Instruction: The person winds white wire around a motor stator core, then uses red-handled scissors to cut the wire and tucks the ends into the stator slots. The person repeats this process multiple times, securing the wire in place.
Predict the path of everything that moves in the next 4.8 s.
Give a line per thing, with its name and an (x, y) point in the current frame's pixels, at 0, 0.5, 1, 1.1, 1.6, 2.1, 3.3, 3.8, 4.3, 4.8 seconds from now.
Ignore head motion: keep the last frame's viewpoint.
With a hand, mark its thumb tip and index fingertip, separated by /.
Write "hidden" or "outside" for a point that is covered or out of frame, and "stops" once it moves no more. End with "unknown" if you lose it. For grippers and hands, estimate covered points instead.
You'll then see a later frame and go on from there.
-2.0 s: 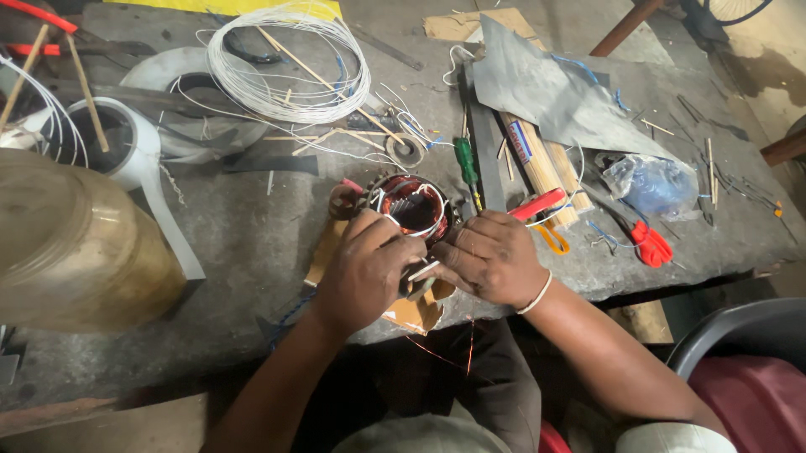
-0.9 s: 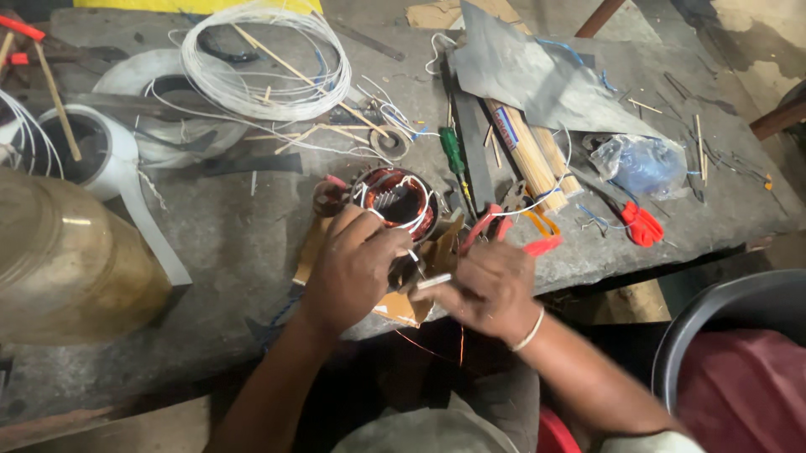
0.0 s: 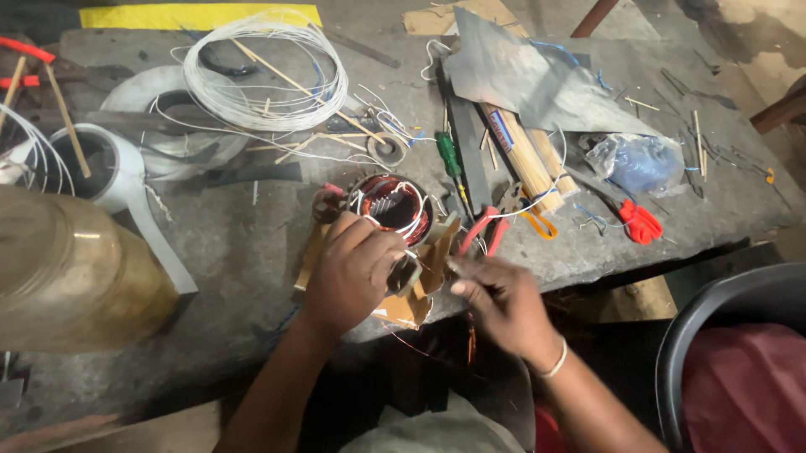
red-handled scissors: (463, 272) (427, 254) (445, 260) (443, 262) (532, 239) (529, 213) (508, 281) (544, 255) (498, 201) (513, 210)
thin copper wire lead: (471, 337) (452, 343) (468, 341) (471, 340) (489, 338) (455, 336) (466, 344) (456, 341) stops
right hand: (452, 286)/(451, 258) (420, 266)/(414, 240) (435, 269)/(437, 243) (434, 274)/(435, 246) (450, 278)/(420, 260) (454, 275)/(419, 255) (410, 286)/(419, 271) (458, 284)/(453, 261) (438, 267)/(405, 250) (439, 265)/(419, 251)

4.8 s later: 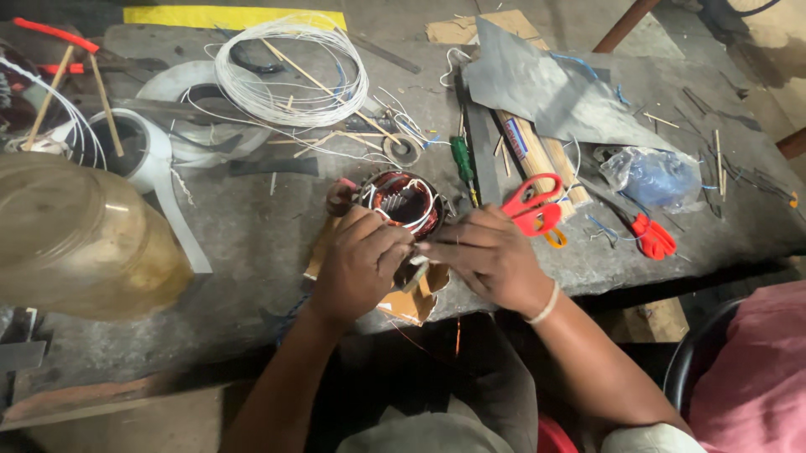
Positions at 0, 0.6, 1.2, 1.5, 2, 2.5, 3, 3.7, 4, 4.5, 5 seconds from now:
red-handled scissors: (521, 213) (453, 252) (432, 318) (464, 326) (507, 204) (563, 258) (440, 321) (535, 230) (536, 238) (440, 328) (498, 328)
thin copper wire lead: (458, 335) (462, 332) (461, 323) (461, 346) (461, 331) (455, 332) (466, 264) (454, 336) (454, 335) (457, 335) (461, 335)
right hand: (446, 263)/(426, 248) (446, 261)/(449, 236) (412, 246)/(430, 242) (442, 274)/(457, 261) (446, 273)/(418, 247) (481, 252)/(480, 233) (414, 254)/(428, 246) (438, 263)/(440, 243) (448, 292)/(456, 282) (421, 261)/(439, 261) (465, 268)/(476, 269)

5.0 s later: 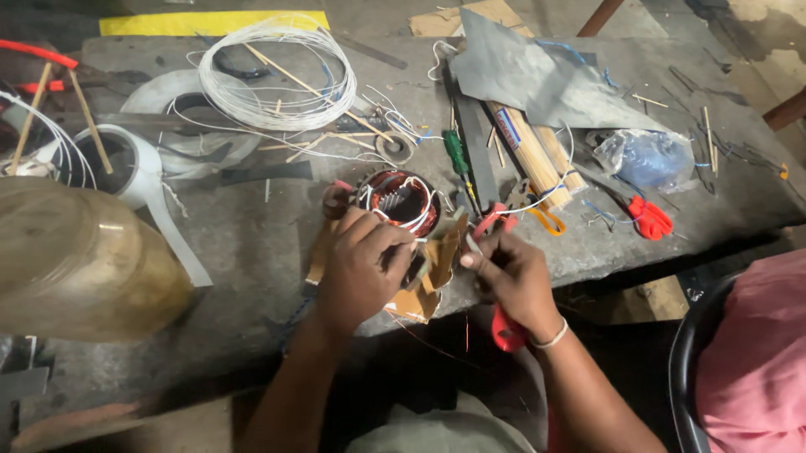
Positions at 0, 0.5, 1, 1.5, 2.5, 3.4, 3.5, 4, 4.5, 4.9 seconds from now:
red-handled scissors: (502, 320) (475, 335) (548, 231) (514, 183) (449, 328) (498, 294) (488, 293) (473, 301) (491, 318) (461, 312)
thin copper wire lead: (467, 330) (468, 338) (473, 327) (452, 315) hidden hidden hidden hidden hidden (451, 283)
left hand: (409, 243)/(406, 240) (409, 244)/(405, 241) (410, 244)/(410, 242) (406, 243)/(409, 241) (406, 243)/(407, 238) (407, 236)/(402, 226) (410, 236)/(405, 227) (413, 235)/(411, 224) stops
right hand: (466, 262)/(477, 262) (422, 264)/(422, 248) (471, 275)/(451, 238) (460, 266)/(419, 247) (427, 255)/(443, 253) (455, 228)/(444, 223) (460, 222)/(446, 227) (448, 227)/(434, 227) (467, 240)/(459, 231) (471, 219)/(453, 222)

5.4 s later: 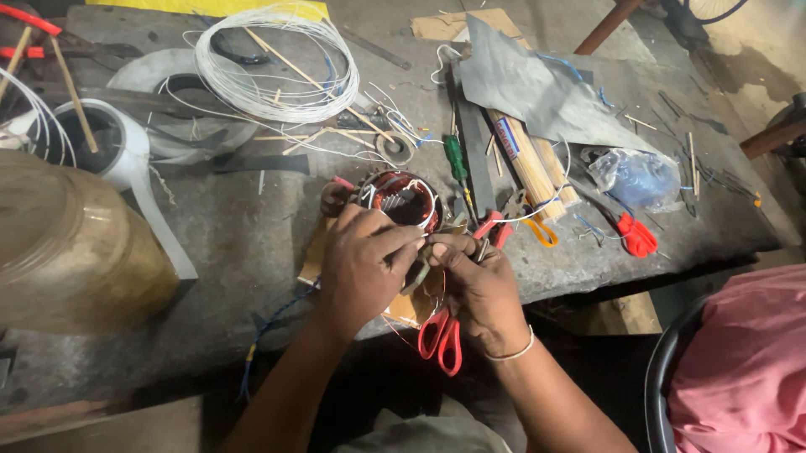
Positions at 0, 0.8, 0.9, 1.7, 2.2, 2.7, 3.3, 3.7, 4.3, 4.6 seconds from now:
red-handled scissors: (445, 327) (481, 319) (485, 318) (518, 292) (541, 203) (555, 215) (550, 204) (549, 196) (495, 303) (470, 296)
thin copper wire lead: (443, 287) (469, 285) (472, 285) (481, 335) (471, 317) hidden hidden hidden hidden hidden
left hand: (416, 242)/(419, 231) (424, 246)/(425, 238) (438, 242)/(443, 231) (448, 228)/(446, 225) (445, 225)/(445, 221) (442, 232)/(447, 226) (443, 230)/(446, 220) (437, 229)/(445, 218) (445, 228)/(448, 228) (445, 228)/(448, 214)
right hand: (442, 248)/(431, 245) (465, 248)/(457, 247) (466, 248)/(459, 249) (529, 224)/(523, 210) (456, 241)/(469, 222) (460, 263)/(481, 251) (458, 244)/(479, 231) (459, 246)/(476, 231) (468, 254)/(482, 238) (443, 237)/(467, 236)

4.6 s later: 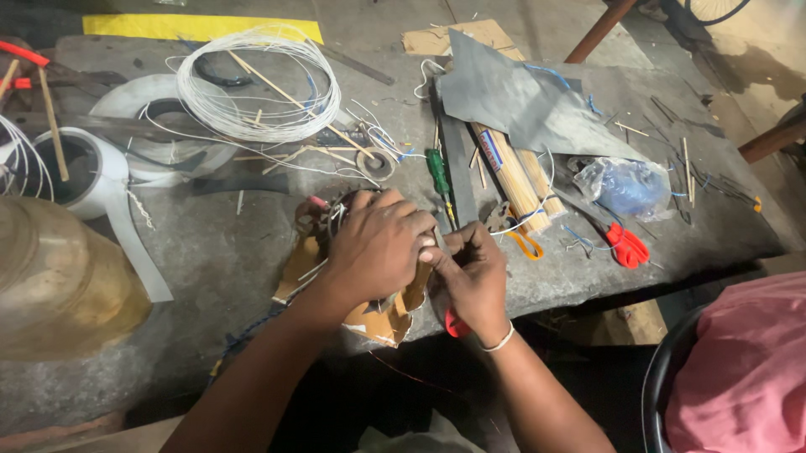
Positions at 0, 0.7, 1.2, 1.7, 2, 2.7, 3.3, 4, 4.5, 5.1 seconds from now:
red-handled scissors: (453, 312) (486, 338) (435, 319) (435, 322) (463, 266) (518, 223) (532, 227) (451, 320) (438, 320) (529, 214)
thin copper wire lead: hidden hidden hidden hidden hidden hidden hidden (504, 289) (511, 305) hidden
right hand: (426, 252)/(449, 251) (467, 274)/(468, 279) (439, 255)/(435, 236) (445, 258)/(439, 245) (463, 281)/(464, 243) (453, 259)/(442, 240) (468, 267)/(448, 245) (441, 255)/(447, 246) (435, 239)/(443, 252) (447, 260)/(455, 241)

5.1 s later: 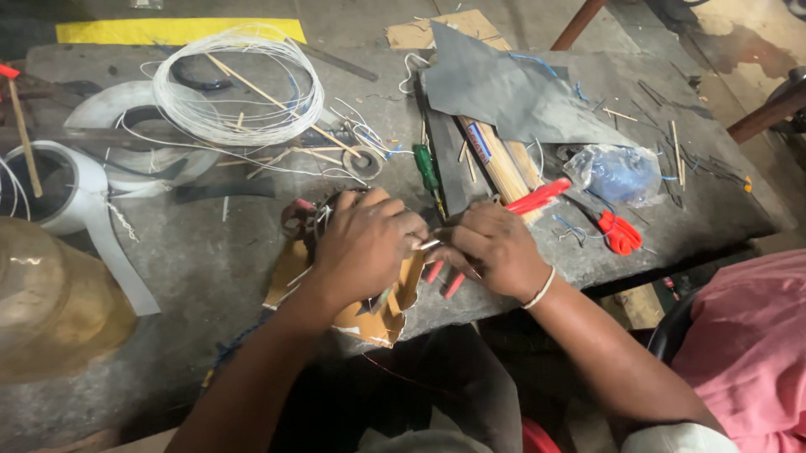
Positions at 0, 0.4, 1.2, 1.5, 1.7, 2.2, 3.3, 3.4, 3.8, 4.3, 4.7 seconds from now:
red-handled scissors: (519, 206) (524, 215) (514, 195) (516, 198) (517, 196) (486, 260) (468, 258) (520, 254) (439, 315) (417, 310) (472, 257)
right hand: (439, 256)/(446, 237) (438, 273)/(451, 265) (437, 253)/(437, 232) (432, 259)/(437, 234) (432, 258)/(435, 233) (470, 283)/(464, 254) (448, 258)/(449, 237) (462, 268)/(459, 242) (433, 248)/(440, 242) (428, 230)/(430, 235) (445, 263)/(457, 245)

